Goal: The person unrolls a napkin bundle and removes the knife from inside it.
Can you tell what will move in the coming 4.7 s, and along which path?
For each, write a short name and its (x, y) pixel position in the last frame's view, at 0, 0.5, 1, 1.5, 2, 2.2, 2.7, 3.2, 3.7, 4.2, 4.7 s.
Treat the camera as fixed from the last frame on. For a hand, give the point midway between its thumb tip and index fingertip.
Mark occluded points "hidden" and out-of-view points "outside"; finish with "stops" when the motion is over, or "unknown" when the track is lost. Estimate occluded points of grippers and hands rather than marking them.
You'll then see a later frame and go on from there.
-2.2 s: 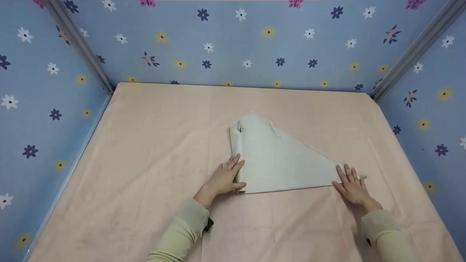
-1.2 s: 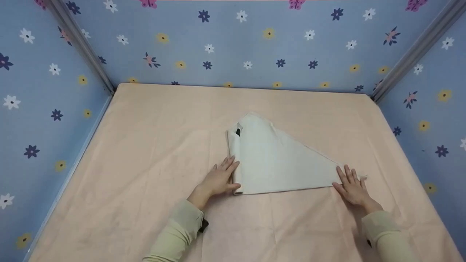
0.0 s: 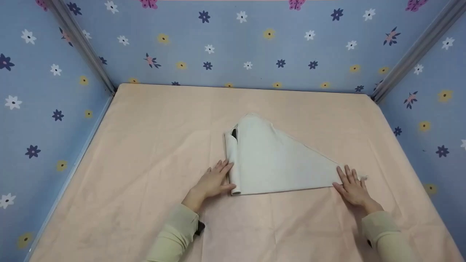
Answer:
black knife: (234, 134) (234, 134) (234, 134) (234, 134) (234, 134) (234, 134) (232, 134) (230, 135) (228, 136) stops

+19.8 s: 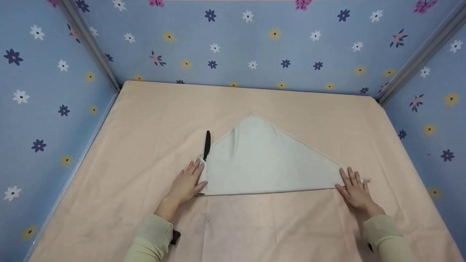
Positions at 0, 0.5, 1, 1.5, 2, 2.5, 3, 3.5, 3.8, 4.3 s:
black knife: (206, 154) (206, 154) (204, 154) (203, 154) (203, 155) (201, 155) (200, 155) (199, 156) stops

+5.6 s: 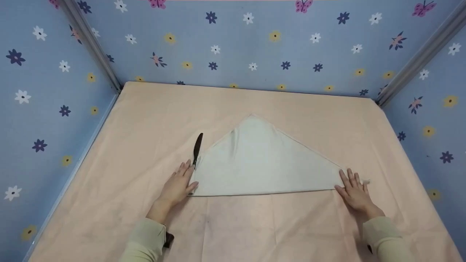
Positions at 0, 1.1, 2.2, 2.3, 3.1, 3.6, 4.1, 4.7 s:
black knife: (195, 159) (195, 159) (192, 159) (191, 159) (189, 160) (188, 160) stops
left hand: (191, 171) (193, 170) (189, 171) (189, 171) (185, 170) (184, 169) (181, 169) (178, 170)

